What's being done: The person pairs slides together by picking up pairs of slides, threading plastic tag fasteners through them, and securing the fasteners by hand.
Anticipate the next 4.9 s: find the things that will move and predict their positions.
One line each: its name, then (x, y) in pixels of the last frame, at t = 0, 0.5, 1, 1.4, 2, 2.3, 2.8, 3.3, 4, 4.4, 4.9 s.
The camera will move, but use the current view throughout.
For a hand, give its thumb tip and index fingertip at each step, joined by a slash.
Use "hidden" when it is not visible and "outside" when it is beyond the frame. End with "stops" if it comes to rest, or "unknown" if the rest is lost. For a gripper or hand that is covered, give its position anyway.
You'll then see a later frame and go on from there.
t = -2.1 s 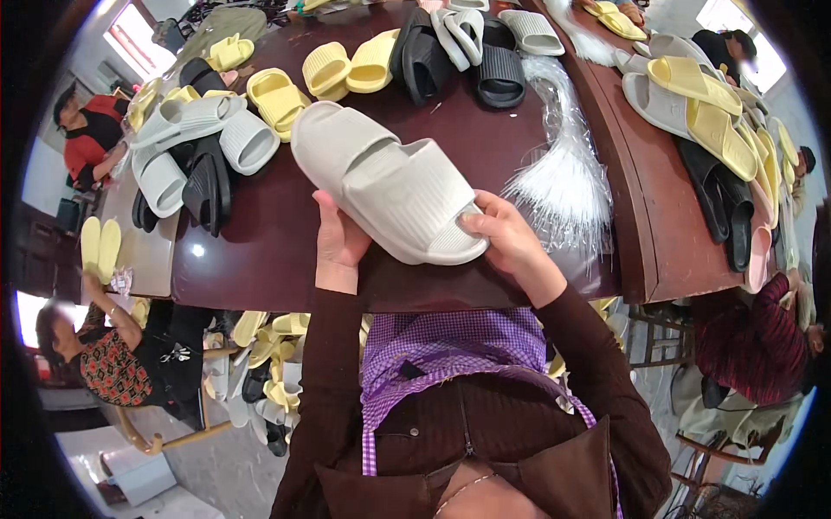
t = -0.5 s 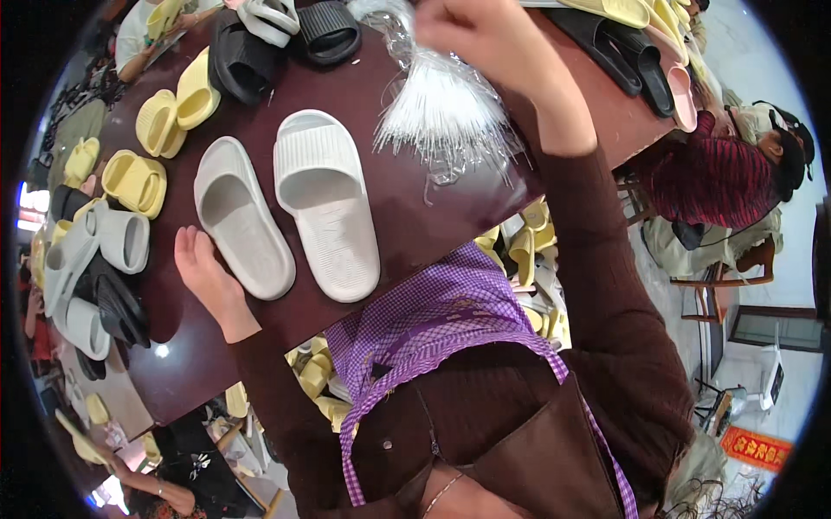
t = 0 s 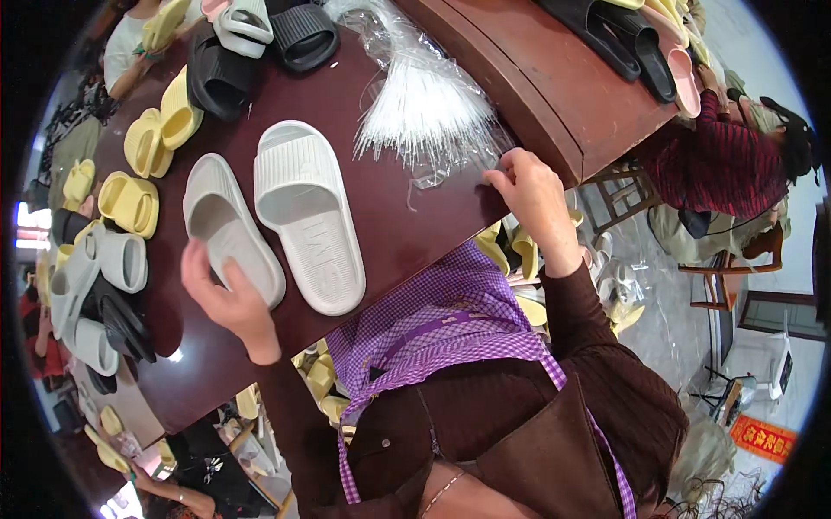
thin plastic tag fastener: hidden hidden hidden hidden (451, 226) (450, 228) (425, 185) (368, 173) (366, 162) (369, 162) (378, 156)
left hand: (223, 261)/(198, 246) (352, 315)/(341, 274) (352, 300)/(340, 257) (356, 284)/(344, 245) (430, 218)/(442, 194) (429, 218)/(439, 198) (419, 198)/(420, 188) (392, 174)/(386, 166) (359, 162)/(348, 148) (366, 159)/(354, 146) (388, 160)/(390, 156)
right hand: (496, 171)/(508, 169) (491, 170)/(500, 171) (490, 165)/(498, 164) (488, 174)/(493, 174) (450, 226)/(455, 234) (446, 230)/(453, 239) (441, 144)/(439, 132) (429, 137)/(426, 129) (425, 146)/(421, 138) (410, 164)/(408, 157) (410, 158)/(410, 154)

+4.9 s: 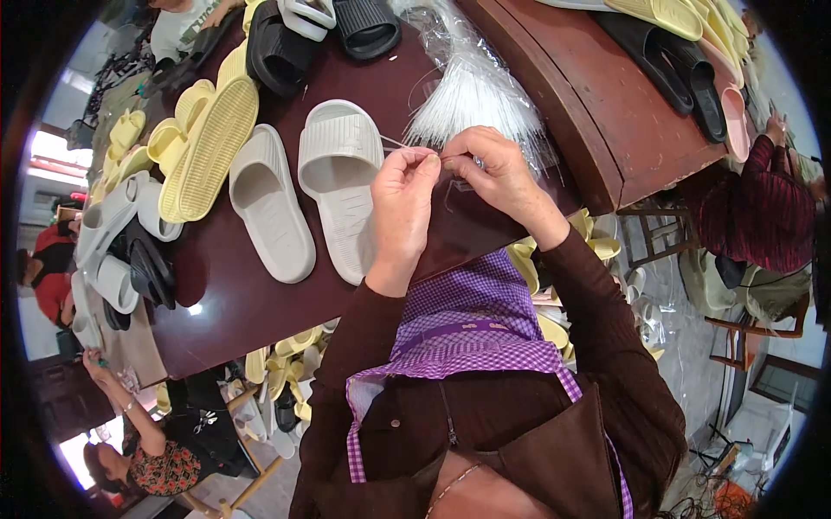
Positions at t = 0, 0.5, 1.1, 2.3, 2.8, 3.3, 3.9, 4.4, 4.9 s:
light gray slide: (341, 188) (341, 188) (341, 188) (341, 188) (341, 188) (341, 188) (341, 188) (346, 202) (332, 213)
thin plastic tag fastener: (422, 153) (335, 187) (227, 243) (328, 227) (330, 188) (343, 174) (334, 85) (310, 188) (304, 172)
left hand: (431, 159)/(433, 156) (322, 202)/(326, 193) (243, 267)/(245, 256) (340, 255)/(333, 265) (337, 204)/(335, 206) (346, 199)/(346, 200) (335, 198)/(328, 201) (348, 210)/(337, 211) (281, 185)/(282, 180)
right hand: (453, 161)/(453, 156) (505, 131)/(507, 131) (512, 132)/(499, 117) (359, 201)/(356, 194) (367, 107)/(365, 102) (334, 110)/(352, 102) (339, 84)/(351, 79) (341, 93)/(357, 88) (283, 108)/(292, 106)

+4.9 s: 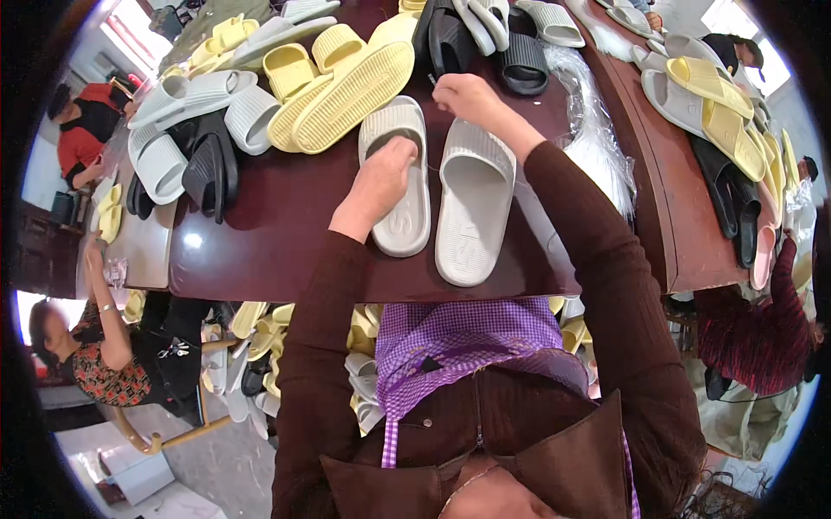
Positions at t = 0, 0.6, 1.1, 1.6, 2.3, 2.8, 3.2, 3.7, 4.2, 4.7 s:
light gray slide: (475, 197) (475, 197) (475, 197) (475, 197) (475, 197) (482, 223) (492, 221) stops
light gray slide: (396, 175) (400, 202) (402, 203) (401, 201) (400, 202) (416, 216) (434, 206) (437, 204) (437, 206) (435, 212)
thin plastic tag fastener: (428, 158) (434, 183) (435, 185) (437, 184) (442, 110) (458, 121) (464, 119) (467, 123) (467, 127) (464, 130)
left hand: (408, 159)/(411, 154) (414, 183)/(419, 175) (415, 187)/(420, 176) (413, 187)/(419, 175) (407, 183)/(413, 167) (454, 126)/(456, 120) (453, 117)/(454, 121) (456, 122)/(459, 125) (460, 127)/(464, 129) (459, 130)/(459, 132)
right hand: (434, 92)/(439, 96) (410, 120)/(411, 124) (406, 112)/(405, 112) (430, 120)/(422, 119) (455, 101)/(449, 97) (467, 121)/(466, 114) (484, 123)/(482, 116) (484, 126)/(481, 120) (482, 129)/(478, 127) (473, 134)/(472, 129)

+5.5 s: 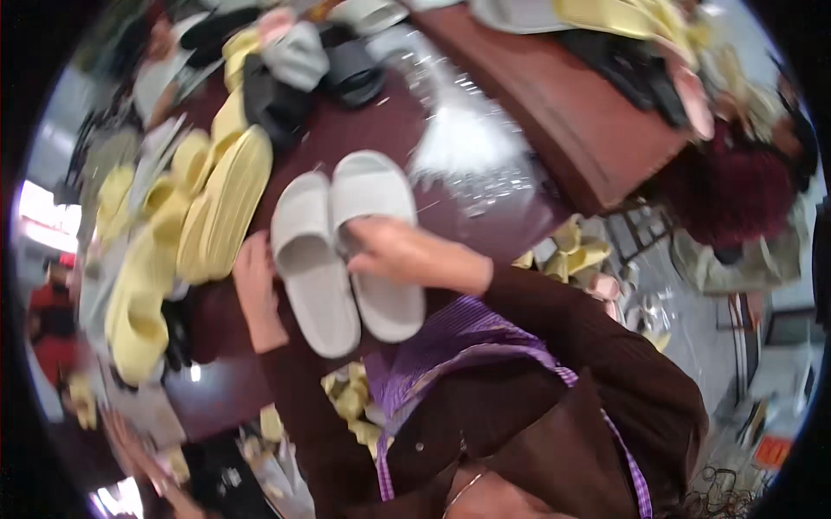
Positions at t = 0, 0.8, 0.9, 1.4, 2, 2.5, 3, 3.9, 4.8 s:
light gray slide: (379, 240) (364, 181) (355, 184) (589, 26) (646, 99) stops
light gray slide: (313, 262) (335, 261) (339, 273) (567, 60) (595, 98) stops
yellow slide: (143, 279) (143, 279) (143, 279) (143, 279) (143, 279) (177, 290) (186, 332) (236, 325) (293, 268)
yellow slide: (140, 344) (140, 344) (140, 344) (140, 344) (140, 344) (222, 280) (230, 292) (323, 258) (385, 236)
left hand: (260, 236)/(270, 233) (243, 241)/(258, 237) (243, 240)/(257, 236) (244, 251)/(248, 248) (198, 343)/(201, 333) (215, 310)/(215, 302) (215, 326)/(215, 317) (213, 344)/(218, 338) (249, 250)/(236, 237)
right hand: (355, 267)/(356, 238) (352, 221)/(364, 209) (360, 229)/(366, 215) (608, 31)/(607, 18) (511, 120)/(499, 105) (324, 269)/(287, 246) (272, 227)/(262, 216) (381, 182)/(374, 181) (461, 104)/(453, 97)

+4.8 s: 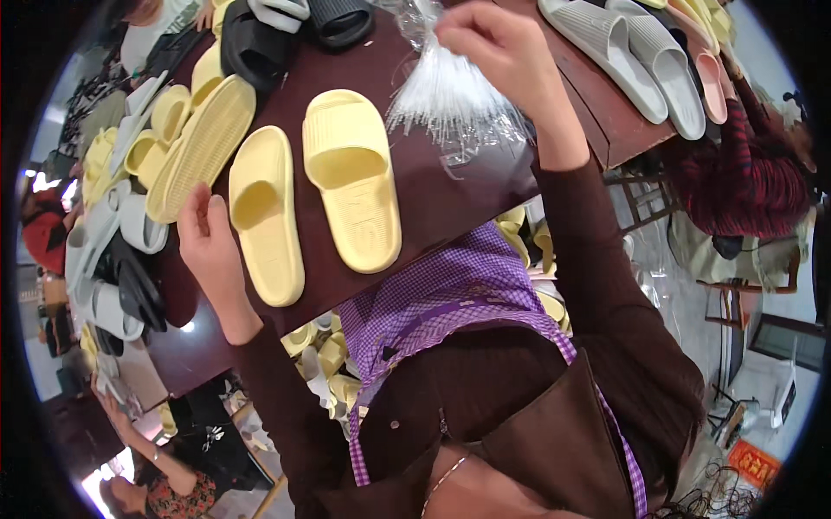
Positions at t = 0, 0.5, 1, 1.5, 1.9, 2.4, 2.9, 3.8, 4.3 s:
yellow slide: (351, 179) (351, 179) (329, 189) (334, 180) (331, 186) stops
thin plastic tag fastener: hidden hidden (401, 152) (494, 119) (444, 162) (355, 167) (293, 293) (338, 226) (310, 281)
left hand: (214, 199)/(203, 187) (341, 173)/(337, 138) (290, 172)/(292, 143) (350, 181)/(348, 155) (436, 169)/(437, 160) (363, 164)/(369, 157) (246, 246)/(248, 237) (335, 248)/(339, 241) (289, 321)/(282, 314)
right hand: (441, 38)/(434, 31) (422, 120)/(412, 113) (443, 134)/(441, 129) (498, 133)/(499, 125) (455, 161)/(453, 155) (452, 117)/(446, 83) (451, 105)/(442, 74) (367, 207)/(352, 199) (358, 208)/(340, 204)

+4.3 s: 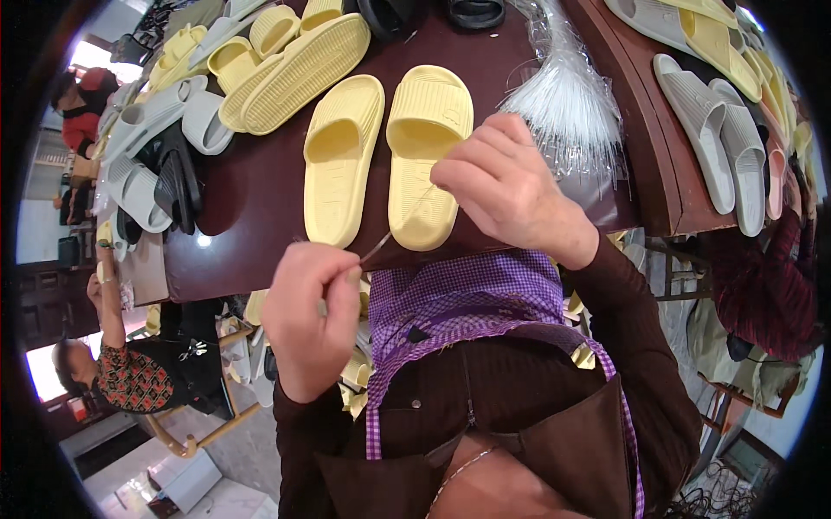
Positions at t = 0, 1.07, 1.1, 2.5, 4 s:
thin plastic tag fastener: (390, 235) (398, 242) (398, 242) (386, 148) (383, 145)
left hand: (353, 266)/(350, 256) (383, 264)/(383, 261) (384, 260)/(385, 256) (373, 155)/(363, 156) (372, 153)/(363, 149)
right hand: (457, 184)/(446, 174) (440, 168)/(428, 155) (441, 168)/(429, 155) (415, 54)/(418, 50) (363, 80)/(361, 79)

